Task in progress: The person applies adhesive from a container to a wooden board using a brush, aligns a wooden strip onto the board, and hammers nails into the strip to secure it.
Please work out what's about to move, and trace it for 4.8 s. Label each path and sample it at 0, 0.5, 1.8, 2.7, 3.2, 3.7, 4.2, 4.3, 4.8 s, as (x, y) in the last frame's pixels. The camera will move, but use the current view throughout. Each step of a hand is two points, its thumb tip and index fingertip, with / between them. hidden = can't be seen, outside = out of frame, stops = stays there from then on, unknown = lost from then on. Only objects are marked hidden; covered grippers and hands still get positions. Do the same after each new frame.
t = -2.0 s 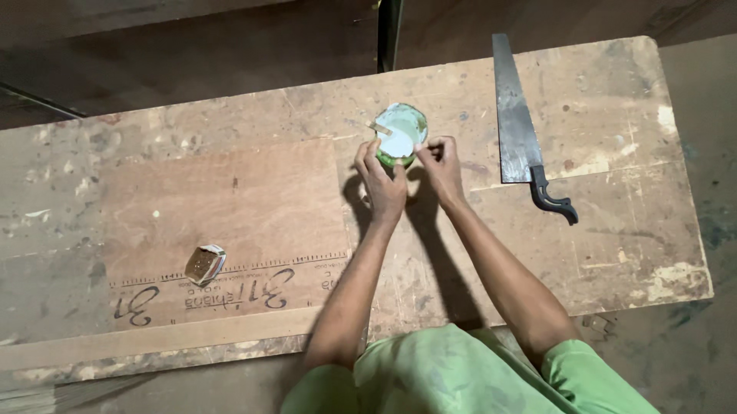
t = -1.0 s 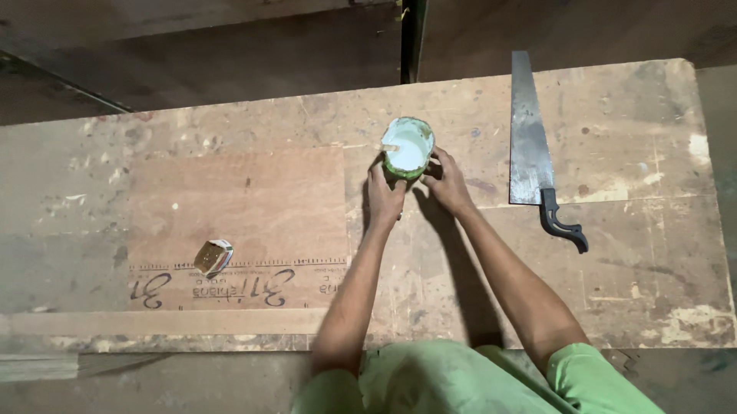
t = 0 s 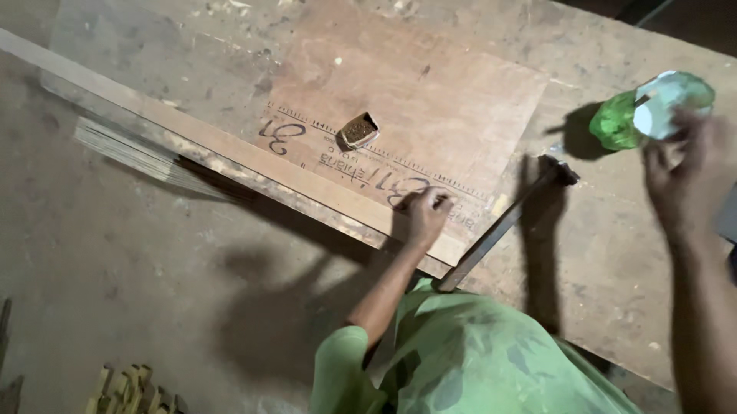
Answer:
hammer with wooden handle: (504, 224) (504, 224) (504, 224) (504, 224) (504, 224) (504, 224) (576, 212) (570, 219) (557, 212)
left hand: (454, 200)/(450, 196) (407, 190)/(408, 182) (443, 236)/(435, 224) (466, 197)/(468, 216) (492, 238)/(487, 213) (518, 308)/(512, 277) (413, 235)/(399, 248) (402, 216)/(395, 221) (407, 131)/(409, 122)
right hand: (649, 143)/(673, 119) (516, 238)/(520, 223) unknown

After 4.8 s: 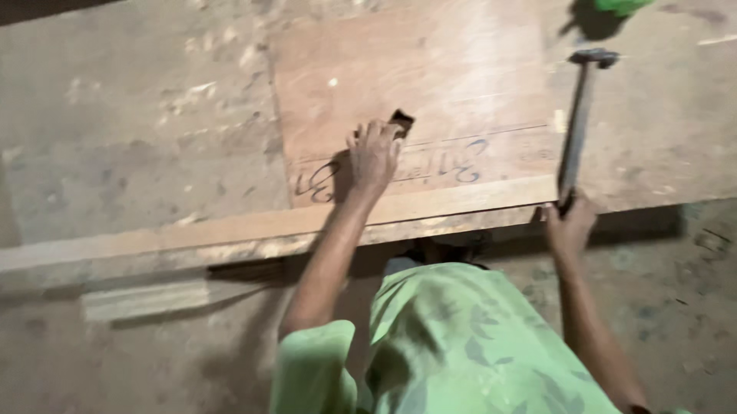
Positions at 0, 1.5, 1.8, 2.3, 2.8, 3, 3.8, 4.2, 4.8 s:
hammer with wooden handle: (578, 127) (591, 187) (588, 234) (538, 233) (451, 208) (455, 203) (510, 217) (474, 203) (503, 212)
left hand: (396, 140)/(393, 129) (395, 118)/(396, 112) (392, 141)/(397, 134) (415, 178)/(413, 172) (408, 177)/(410, 167) (411, 176)/(412, 168) (395, 177)/(387, 153) (395, 176)/(384, 151) (387, 132)/(390, 115)
right hand: (550, 204)/(578, 185) (550, 250)/(558, 250) (544, 276)/(555, 276) (524, 260)/(528, 246) (473, 246)/(470, 216) (476, 247)/(472, 214) (498, 246)/(505, 223) (481, 244)/(486, 220) (511, 259)/(519, 227)

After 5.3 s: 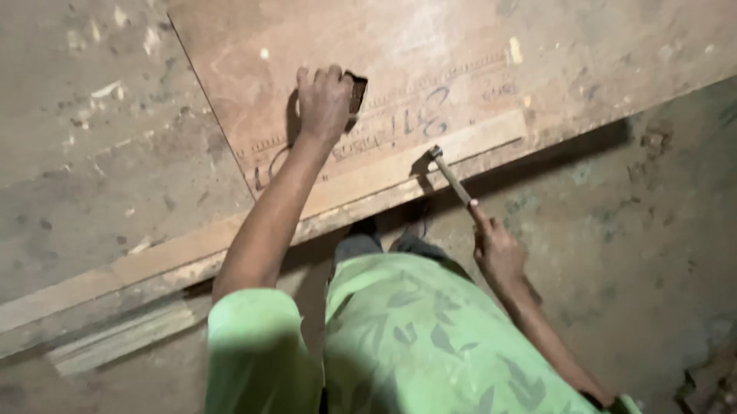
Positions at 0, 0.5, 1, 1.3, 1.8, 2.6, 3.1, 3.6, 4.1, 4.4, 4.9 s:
hammer with wooden handle: (458, 190) (458, 185) (465, 188) (468, 190) (472, 208) (437, 206) (389, 182) (391, 178) (405, 168) (392, 191) (397, 185)
left hand: (340, 88)/(345, 86) (339, 84)/(344, 82) (342, 89)/(343, 84) (349, 79)/(348, 69) (287, 136)/(295, 131) (346, 158)/(344, 152) (343, 158)/(342, 147) (336, 155)/(335, 142) (315, 159)/(296, 139) (313, 159)/(295, 140) (310, 157)/(290, 136)
right hand: (480, 235)/(475, 203) (475, 226)/(474, 197) (467, 225)/(480, 198) (469, 224)/(482, 196) (474, 240)/(485, 214) (442, 242)/(453, 212) (413, 219)/(408, 188) (420, 219)/(413, 189) (433, 212)/(433, 189) (420, 217)/(407, 189) (427, 223)/(417, 195)

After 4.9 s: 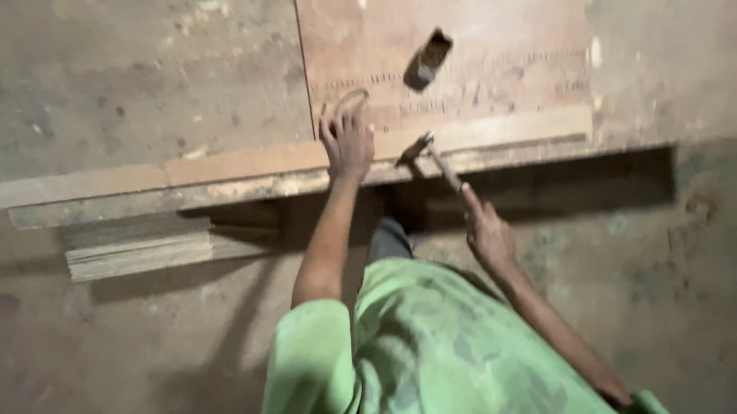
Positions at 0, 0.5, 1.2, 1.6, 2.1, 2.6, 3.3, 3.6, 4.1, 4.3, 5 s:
hammer with wooden handle: (451, 178) (500, 200) (495, 204) (496, 201) (494, 194) (500, 213) (414, 173) (417, 174) (416, 172) (485, 188) (446, 174)
left hand: (373, 134)/(361, 109) (430, 54)/(429, 52) (448, 74)/(450, 72) (453, 72)/(458, 60) (448, 61)/(452, 62) (360, 122)/(360, 118) (372, 150)/(375, 140) (373, 150)/(378, 142) (363, 147)/(353, 120) stops
right hand: (472, 222)/(470, 192) (502, 237)/(516, 207) (497, 233)/(517, 207) (495, 228)/(516, 203) (493, 223)/(516, 197) (492, 230)/(508, 207) (432, 207)/(430, 176) (434, 208)/(431, 177) (436, 205)/(435, 177) (457, 204)/(468, 185) (461, 209)/(467, 180)

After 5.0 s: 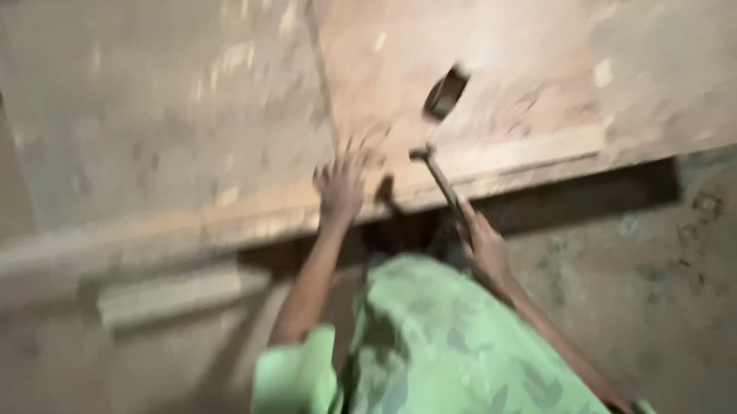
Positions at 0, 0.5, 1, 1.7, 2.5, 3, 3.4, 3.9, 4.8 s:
hammer with wooden handle: (447, 192) (677, 123) outside stops
left hand: (363, 173)/(351, 154) (485, 130)/(483, 116) (705, 20)/outside outside outside outside outside outside outside
right hand: (463, 227)/(466, 199) (689, 120)/(711, 93) outside outside outside outside outside outside outside

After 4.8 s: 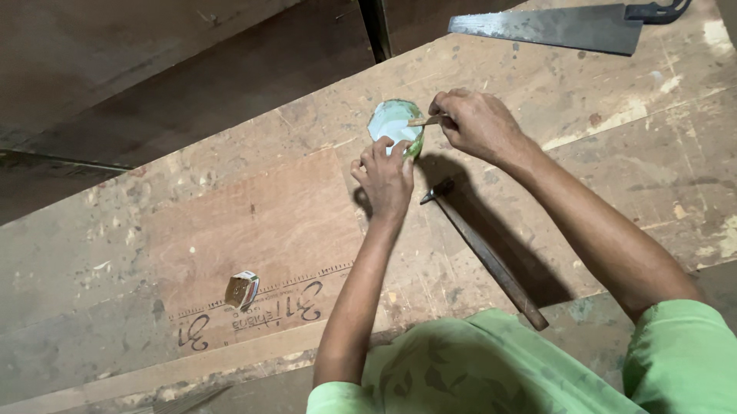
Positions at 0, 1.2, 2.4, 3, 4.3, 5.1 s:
green cut-bottle glue container: (396, 128) (394, 120) (382, 113) (382, 119) (379, 121) (379, 124)
wooden glue stick applicator: (423, 121) (413, 119) (400, 134) (405, 134) (400, 127) (401, 129)
left hand: (411, 161)/(406, 143) (407, 149)/(407, 138) (405, 142)/(394, 136) (409, 149)/(376, 134) (402, 145)/(346, 113) (390, 150)/(335, 119)
right hand: (446, 123)/(441, 113) (440, 121)/(426, 115) (425, 156)/(417, 143) (430, 160)/(422, 147) (433, 166)/(414, 139) (426, 158)/(418, 123)

